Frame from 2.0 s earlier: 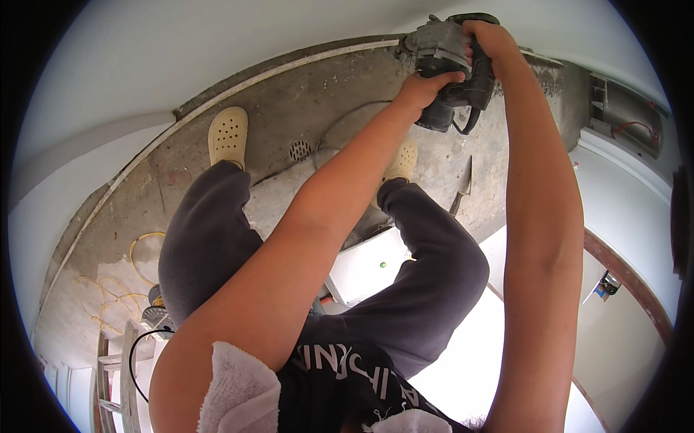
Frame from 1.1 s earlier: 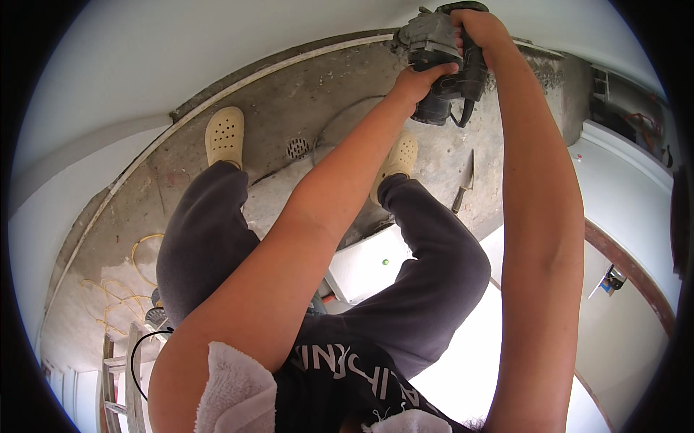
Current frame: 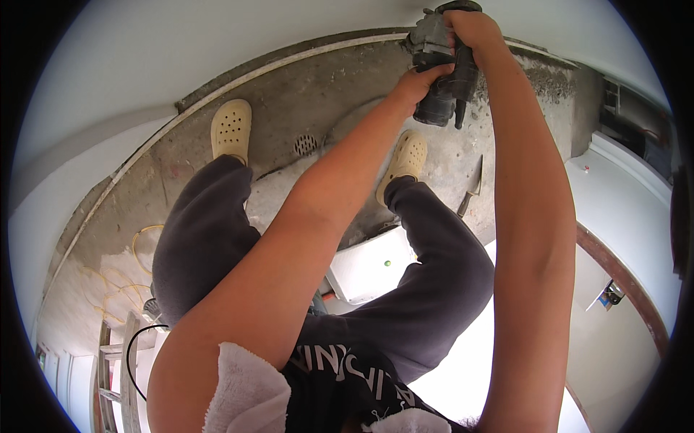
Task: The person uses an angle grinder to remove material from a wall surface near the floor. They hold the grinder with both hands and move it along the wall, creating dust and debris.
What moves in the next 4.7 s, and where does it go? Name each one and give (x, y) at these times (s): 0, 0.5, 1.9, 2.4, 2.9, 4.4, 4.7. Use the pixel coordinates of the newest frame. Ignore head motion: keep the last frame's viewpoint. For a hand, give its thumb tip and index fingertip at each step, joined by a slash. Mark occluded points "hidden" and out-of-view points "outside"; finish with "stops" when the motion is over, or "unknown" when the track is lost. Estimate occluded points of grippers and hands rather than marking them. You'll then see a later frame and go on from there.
grey and black corded rotary hammer: (439, 61) (478, 106) (462, 63) (449, 58) (395, 86) (384, 70) (393, 68)
left hand: (448, 67)/(447, 72) (480, 139)/(459, 117) (477, 78)/(464, 80) (464, 70)/(455, 74) (398, 85)/(402, 86) (393, 104)/(393, 96) (407, 109)/(405, 101)
right hand: (448, 22)/(450, 30) (513, 98)/(506, 104) (474, 27)/(478, 34) (457, 19)/(461, 26) (395, 35)/(405, 51) (376, 68)/(392, 76) (383, 78)/(399, 82)

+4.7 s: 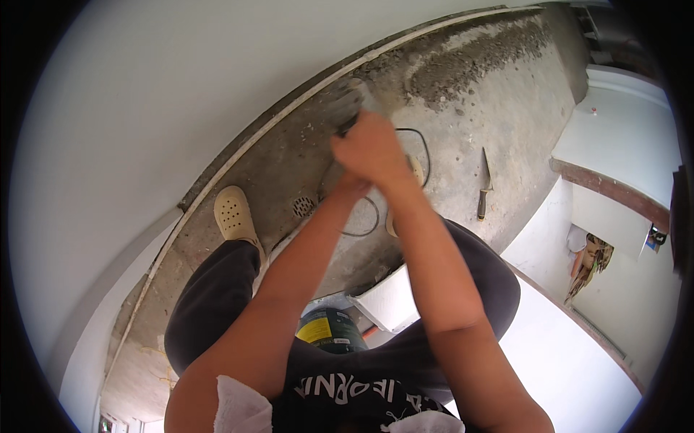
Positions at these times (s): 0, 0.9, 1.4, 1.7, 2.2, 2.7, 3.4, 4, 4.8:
grey and black corded rotary hammer: (349, 108) (392, 125) (425, 114) (416, 99) (392, 76) (387, 74) (418, 108) (418, 117) (408, 122)
left hand: (380, 142)/(380, 131) (403, 157)/(401, 137) (448, 140)/(441, 123) (443, 122)/(437, 106) (422, 90)/(419, 81) (413, 87)/(411, 82) (440, 130)/(428, 114) (432, 145)/(424, 134) (426, 147)/(422, 131)
right hand: (337, 129)/(358, 122) (391, 128)/(395, 130) (435, 85)/(437, 91) (421, 58)/(425, 68) (375, 32)/(389, 40) (374, 36)/(389, 47) (434, 77)/(436, 94) (437, 103)/(439, 118) (426, 103)/(428, 120)

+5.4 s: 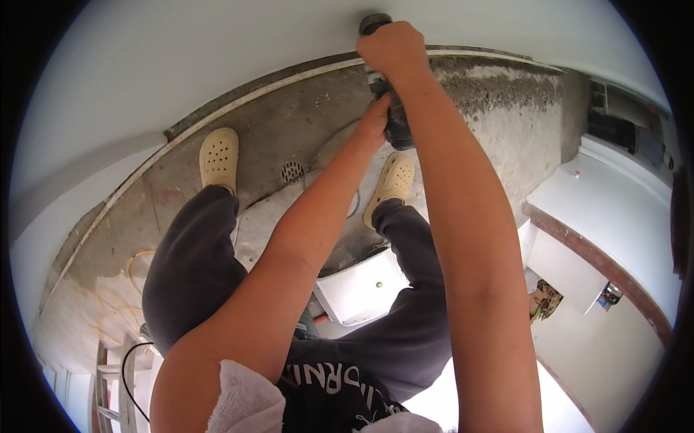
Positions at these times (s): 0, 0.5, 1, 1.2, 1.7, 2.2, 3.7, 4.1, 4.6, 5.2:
grey and black corded rotary hammer: (385, 89) (434, 100) (422, 103) (421, 100) (463, 132) (455, 132) (448, 109) (430, 108) (436, 115) (437, 118)
left hand: (397, 93)/(404, 93) (446, 122)/(441, 110) (437, 129)/(432, 115) (435, 122)/(431, 113) (476, 165)/(456, 143) (466, 165)/(452, 149) (453, 123)/(444, 120) (431, 116)/(424, 111) (445, 131)/(436, 126) (445, 138)/(436, 134)
right hand: (364, 39)/(376, 57) (450, 77)/(449, 85) (443, 87)/(441, 95) (438, 75)/(438, 86) (490, 118)/(489, 122) (486, 118)/(485, 124) (468, 78)/(468, 90) (452, 82)/(444, 97) (460, 88)/(459, 103) (465, 97)/(460, 108)

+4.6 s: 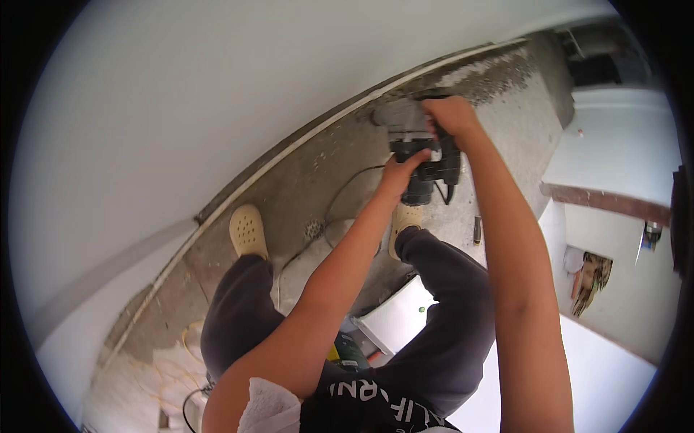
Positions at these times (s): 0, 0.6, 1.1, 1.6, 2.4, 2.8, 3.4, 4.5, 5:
grey and black corded rotary hammer: (414, 141) (417, 142) (342, 137) (349, 130) (420, 132) (428, 140) (421, 128) (407, 107) (356, 128)
left hand: (427, 152)/(421, 149) (430, 158)/(424, 156) (366, 175)/(371, 166) (358, 164)/(369, 158) (440, 153)/(431, 147) (454, 164)/(444, 156) (443, 143)/(439, 141) (427, 114)/(425, 117) (379, 157)/(388, 154)
right hand: (423, 109)/(428, 122) (430, 115)/(431, 126) (332, 156)/(341, 157) (320, 145)/(328, 147) (427, 111)/(432, 116) (441, 114)/(445, 118) (423, 92)/(430, 107) (397, 72)/(407, 79) (341, 137)/(359, 136)

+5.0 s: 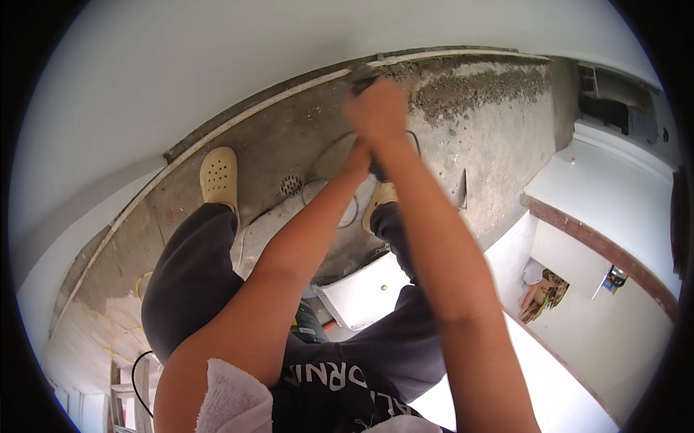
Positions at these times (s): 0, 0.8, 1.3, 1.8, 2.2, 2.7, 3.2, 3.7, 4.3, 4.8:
grey and black corded rotary hammer: (365, 89) (423, 115) (421, 89) (422, 102) (419, 117) (433, 121) (443, 112) (458, 105) (451, 98) (435, 92)
left hand: (380, 125)/(389, 124) (438, 139)/(424, 126) (439, 106)/(424, 102) (434, 121)/(418, 115) (426, 137)/(415, 126) (443, 145)/(429, 133) (446, 126)/(445, 130) (469, 115)/(457, 120) (456, 111)/(448, 116) (440, 101)/(435, 110)
right hand: (350, 94)/(368, 98) (446, 92)/(444, 98) (433, 53)/(435, 67) (446, 74)/(445, 82) (442, 98)/(440, 106) (464, 93)/(460, 103) (479, 82)/(477, 89) (491, 75)/(496, 82) (482, 68)/(485, 74) (463, 52)/(467, 59)

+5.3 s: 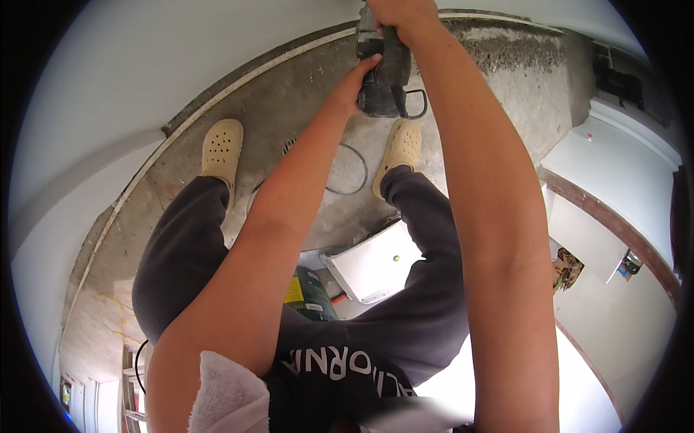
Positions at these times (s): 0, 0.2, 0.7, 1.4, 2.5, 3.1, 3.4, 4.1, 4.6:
grey and black corded rotary hammer: (382, 52) (400, 50) (465, 82) (433, 67) (435, 68) (432, 48) (440, 51) (438, 49) (421, 48)
left hand: (381, 54)/(393, 61) (401, 60)/(410, 66) (479, 111)/(472, 105) (444, 85)/(444, 84) (444, 87)/(444, 88) (441, 61)/(438, 73) (449, 65)/(443, 77) (450, 62)/(443, 73) (428, 60)/(428, 72)
right hand: (390, 16)/(397, 16) (406, 8)/(409, 15) (506, 56)/(501, 61) (447, 24)/(449, 35) (458, 30)/(458, 40) (448, 4)/(451, 11) (459, 13)/(463, 17) (458, 10)/(462, 15) (428, 6)/(431, 13)

